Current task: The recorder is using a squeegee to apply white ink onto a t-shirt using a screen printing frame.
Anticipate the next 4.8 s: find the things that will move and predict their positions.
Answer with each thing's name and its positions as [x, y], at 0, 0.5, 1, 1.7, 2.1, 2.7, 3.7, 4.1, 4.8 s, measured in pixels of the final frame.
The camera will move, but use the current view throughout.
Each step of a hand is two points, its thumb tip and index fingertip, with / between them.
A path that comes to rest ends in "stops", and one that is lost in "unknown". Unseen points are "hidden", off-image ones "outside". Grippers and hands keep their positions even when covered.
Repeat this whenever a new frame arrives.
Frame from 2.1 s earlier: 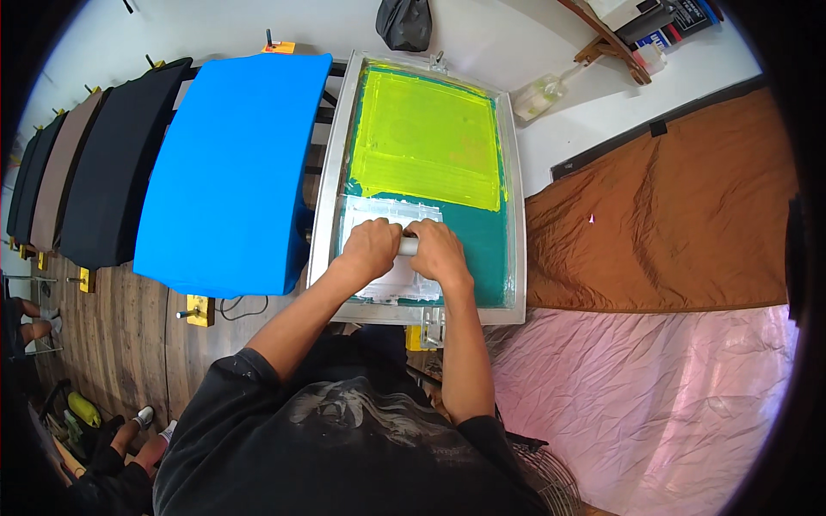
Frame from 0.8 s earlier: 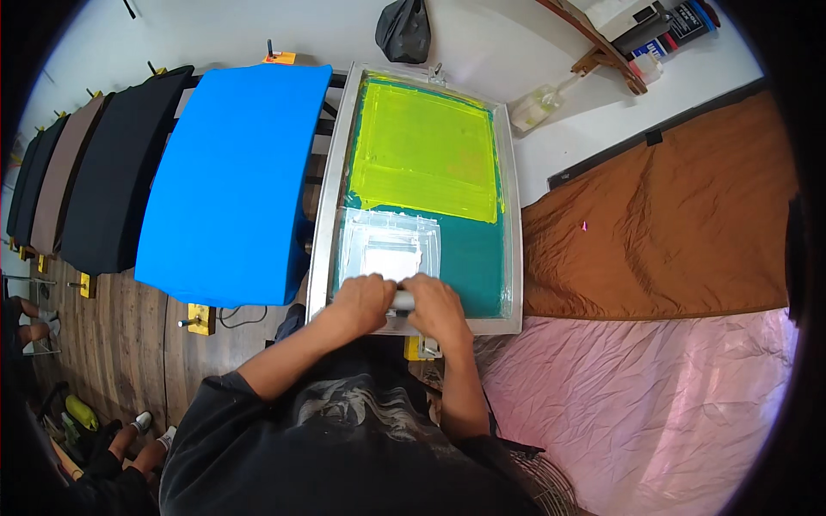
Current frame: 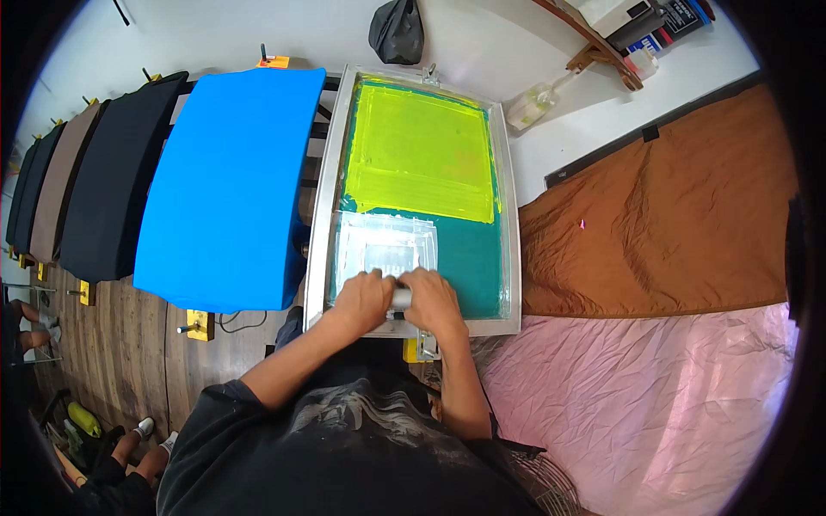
squeegee with silver metal handle: [400, 298] [397, 273] [401, 269] [399, 281] [400, 312] [402, 262] [400, 290] [404, 267] [403, 263]
left hand: [378, 300]/[382, 291] [371, 276]/[383, 264] [377, 279]/[381, 265] [374, 289]/[379, 281] [372, 319]/[382, 298] [378, 268]/[384, 253] [376, 293]/[388, 272] [376, 279]/[383, 268] [375, 270]/[382, 261]
right hand: [416, 303]/[403, 284] [414, 278]/[402, 259] [416, 274]/[405, 263] [416, 291]/[407, 277] [415, 315]/[401, 296] [417, 269]/[404, 252] [416, 296]/[404, 273] [419, 281]/[405, 259] [417, 273]/[402, 252]

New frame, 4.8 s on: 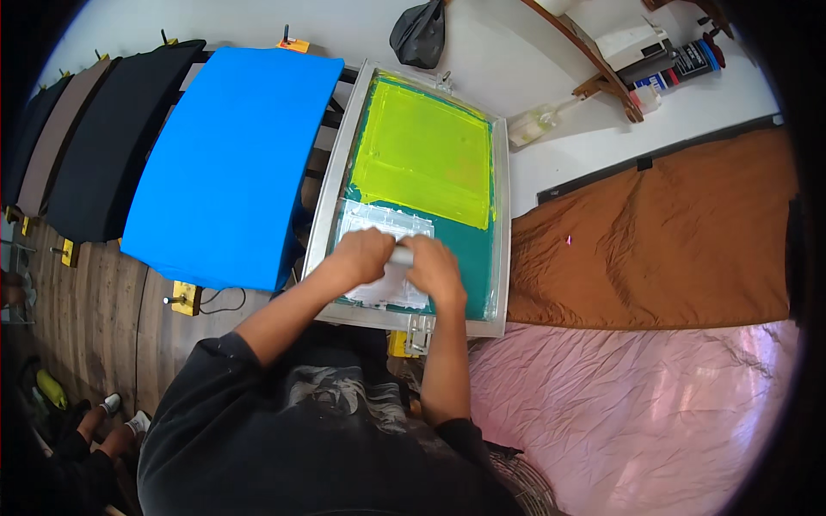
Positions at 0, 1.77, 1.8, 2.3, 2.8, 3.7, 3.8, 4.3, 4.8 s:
squeegee with silver metal handle: [400, 255] [402, 259] [407, 251] [407, 274] [406, 247] [393, 274] [387, 277] [390, 272] [392, 303]
left hand: [372, 260]/[380, 252] [375, 270]/[378, 260] [381, 260]/[384, 251] [383, 281]/[386, 267] [383, 250]/[388, 240] [371, 283]/[394, 260] [367, 291]/[390, 260] [365, 271]/[384, 254] [365, 305]/[382, 284]
right hand: [414, 268]/[401, 245] [416, 273]/[405, 258] [421, 263]/[410, 249] [422, 282]/[411, 267] [414, 258]/[403, 239] [409, 279]/[405, 259] [401, 280]/[399, 263] [402, 278]/[397, 258] [403, 313]/[395, 284]

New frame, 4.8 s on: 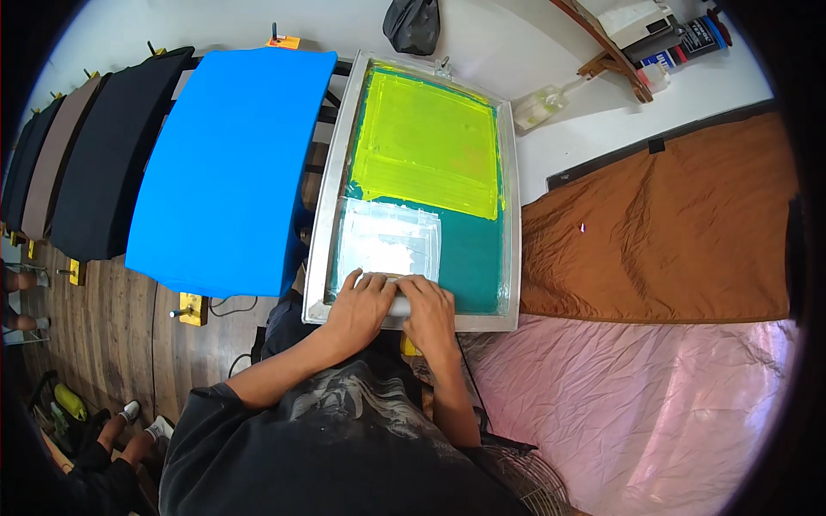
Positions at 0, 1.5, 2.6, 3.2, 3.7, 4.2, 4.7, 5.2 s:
squeegee with silver metal handle: [399, 303] [412, 274] [410, 242] [411, 247] [407, 299] [412, 251] [408, 271] [399, 301]
left hand: [372, 307]/[388, 284] [384, 281]/[395, 265] [385, 252]/[392, 240] [382, 257]/[390, 247] [376, 307]/[388, 290] [387, 259]/[392, 247] [379, 280]/[389, 270] [373, 310]/[381, 292]
right hand: [411, 313]/[401, 284] [427, 283]/[414, 260] [426, 248]/[412, 234] [429, 257]/[414, 241] [422, 308]/[409, 284] [423, 257]/[414, 239] [423, 280]/[412, 264] [416, 309]/[403, 286]

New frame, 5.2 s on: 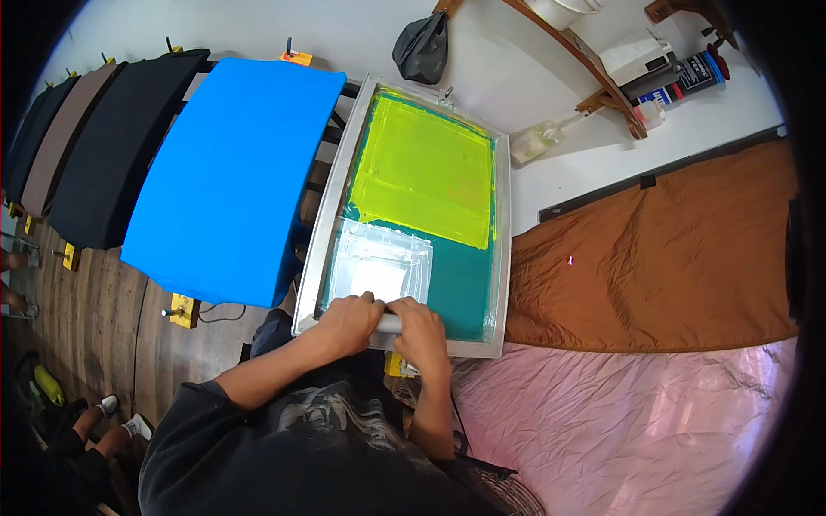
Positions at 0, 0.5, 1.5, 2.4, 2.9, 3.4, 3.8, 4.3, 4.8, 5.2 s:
squeegee with silver metal handle: [387, 322] [389, 292] [388, 308] [393, 260] [388, 316] [386, 318] [392, 263] [388, 310] [391, 283] [389, 308]
left hand: [361, 330]/[371, 313] [364, 299]/[375, 283] [362, 315]/[369, 307] [367, 268]/[374, 257] [362, 325]/[371, 311] [360, 321]/[375, 299] [365, 276]/[374, 264] [362, 313]/[373, 304] [365, 286]/[379, 273] [361, 315]/[370, 309]
right hand: [403, 331]/[392, 308] [407, 300]/[395, 279] [407, 319]/[394, 304] [409, 270]/[400, 256] [407, 325]/[394, 307] [401, 327]/[392, 301] [411, 275]/[398, 256] [406, 319]/[394, 301] [407, 292]/[397, 275] [406, 323]/[394, 305]

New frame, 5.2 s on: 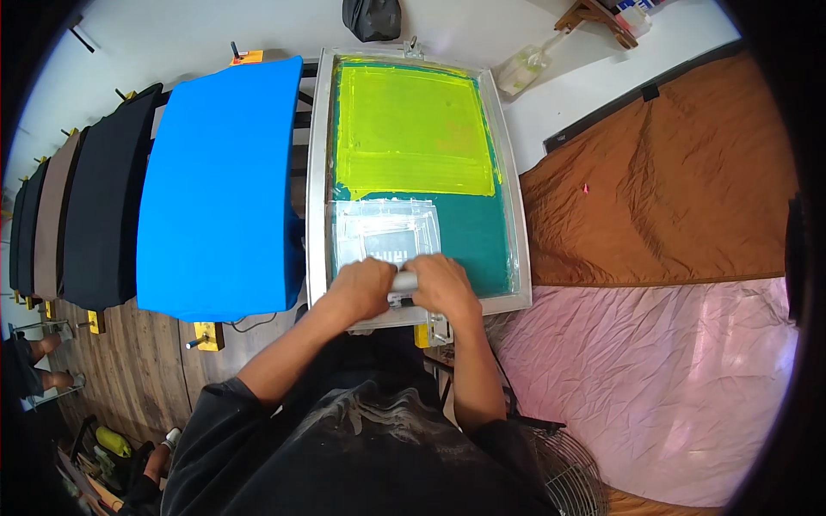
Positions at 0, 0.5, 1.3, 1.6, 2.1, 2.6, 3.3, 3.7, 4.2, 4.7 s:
squeegee with silver metal handle: [404, 280] [402, 305] [415, 290] [411, 224] [414, 302] [406, 240] [406, 261] [406, 274] [396, 276] [388, 255]
left hand: [376, 294]/[385, 285] [379, 305]/[394, 279] [390, 303]/[397, 283] [389, 239]/[391, 226] [394, 310]/[399, 286] [383, 252]/[387, 238] [385, 269]/[393, 248] [379, 284]/[386, 270] [371, 286]/[385, 269] [364, 262]/[382, 243]
right hand: [424, 292]/[409, 276] [416, 308]/[405, 286] [429, 293]/[413, 275] [428, 237]/[413, 218] [430, 306]/[414, 281] [424, 247]/[405, 227] [424, 266]/[408, 244] [421, 277]/[406, 261] [417, 282]/[404, 265] [410, 255]/[398, 242]

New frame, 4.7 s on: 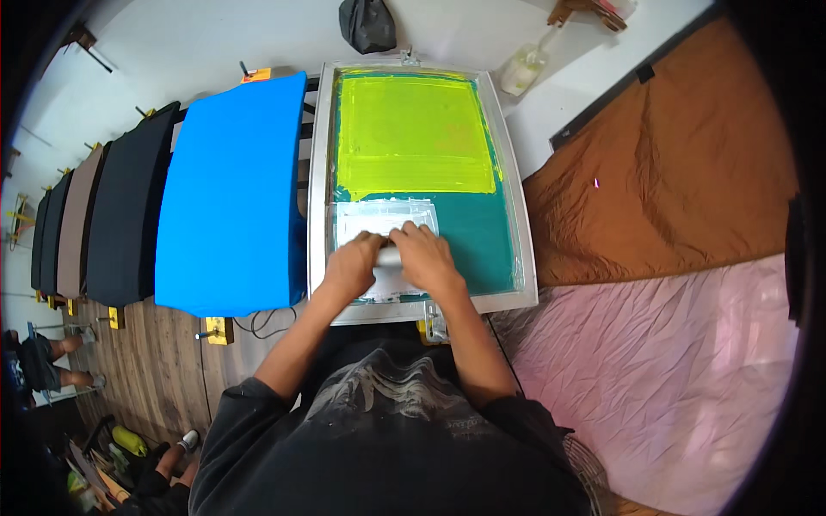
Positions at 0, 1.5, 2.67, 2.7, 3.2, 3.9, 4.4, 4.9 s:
squeegee with silver metal handle: [388, 255] [399, 262] [403, 231] [402, 234] [386, 275] [385, 264] [384, 251] [385, 217]
left hand: [365, 262]/[382, 243] [373, 273]/[386, 251] [380, 252]/[386, 232] [379, 247]/[386, 228] [364, 284]/[378, 267] [367, 280]/[375, 264] [365, 259]/[380, 242] [367, 229]/[373, 217]
right hand: [410, 254]/[398, 242] [420, 266]/[402, 245] [421, 245]/[404, 226] [419, 241]/[402, 223] [410, 281]/[394, 265] [406, 268]/[398, 256] [404, 256]/[394, 240] [402, 227]/[394, 217]

